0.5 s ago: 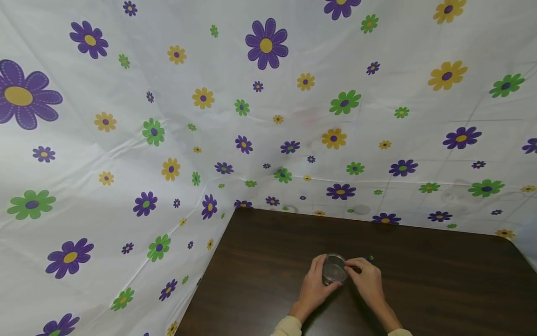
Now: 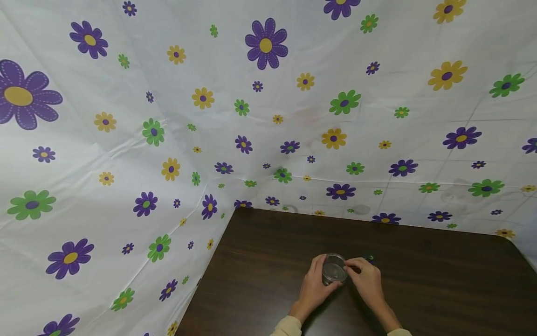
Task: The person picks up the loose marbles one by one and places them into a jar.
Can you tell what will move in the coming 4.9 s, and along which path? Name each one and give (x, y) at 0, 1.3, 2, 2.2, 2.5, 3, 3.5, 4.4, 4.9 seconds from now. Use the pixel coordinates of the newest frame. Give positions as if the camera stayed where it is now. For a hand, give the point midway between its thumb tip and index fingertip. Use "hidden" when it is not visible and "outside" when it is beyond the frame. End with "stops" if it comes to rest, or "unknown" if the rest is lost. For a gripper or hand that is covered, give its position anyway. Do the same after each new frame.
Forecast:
right hand: (349, 268) (358, 269) (378, 273) (381, 274) (381, 274) (381, 274) (380, 274) (381, 277) (382, 278)

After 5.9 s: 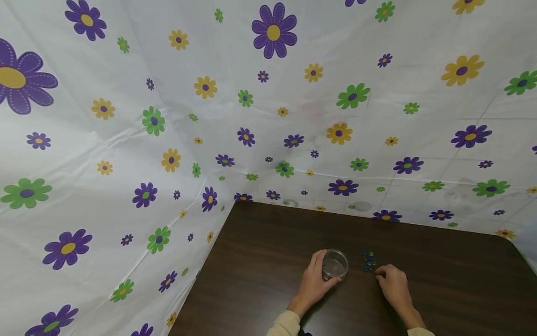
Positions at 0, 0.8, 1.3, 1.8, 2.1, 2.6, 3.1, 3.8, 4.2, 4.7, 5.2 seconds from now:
dark glass marble: (376, 273) (359, 261) (345, 256) (339, 256) (335, 259) (335, 261) (335, 261) (335, 262) hidden hidden hidden
right hand: (381, 278) (364, 263) (350, 258) (343, 258) (341, 261) (340, 263) (340, 264) (340, 263) (339, 263) (348, 260) (371, 265)

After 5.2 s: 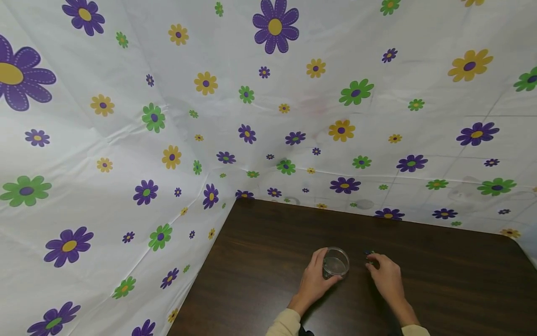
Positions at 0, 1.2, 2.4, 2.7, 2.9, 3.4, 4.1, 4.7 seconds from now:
green glass marble: hidden (371, 264) (371, 265) (372, 266) (371, 265) (372, 265) (370, 262) (358, 255)
right hand: (372, 264) (377, 268) (377, 270) (376, 270) (375, 270) (377, 269) (375, 266) (364, 257)

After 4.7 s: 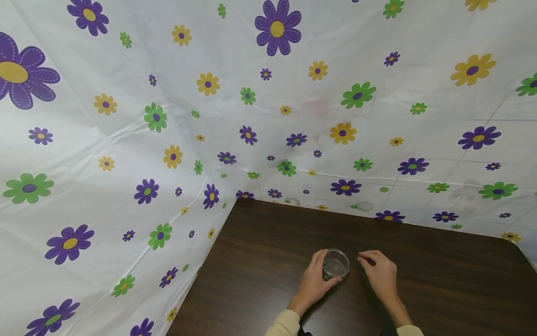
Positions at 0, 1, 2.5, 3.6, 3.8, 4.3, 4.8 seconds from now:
green glass marble: (358, 257) (341, 262) (340, 262) (329, 261) stops
right hand: (364, 258) (347, 265) (345, 264) (346, 264) (349, 263) (354, 264) (366, 267)

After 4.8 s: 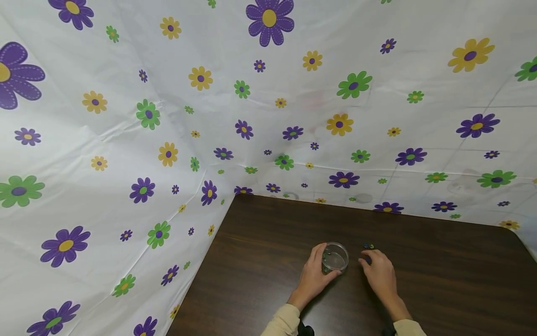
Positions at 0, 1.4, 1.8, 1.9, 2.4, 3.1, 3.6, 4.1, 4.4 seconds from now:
blue glass marble: hidden (362, 263) (362, 263) (362, 263) (359, 255) (343, 253) stops
right hand: (366, 258) (367, 267) (367, 267) (367, 267) (364, 258) (348, 255) stops

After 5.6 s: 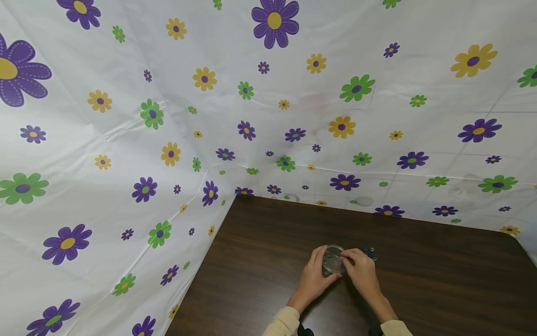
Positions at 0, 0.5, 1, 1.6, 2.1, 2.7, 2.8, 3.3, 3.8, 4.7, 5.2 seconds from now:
right hand: (346, 258) (350, 257) (358, 257) (373, 258) (379, 258) stops

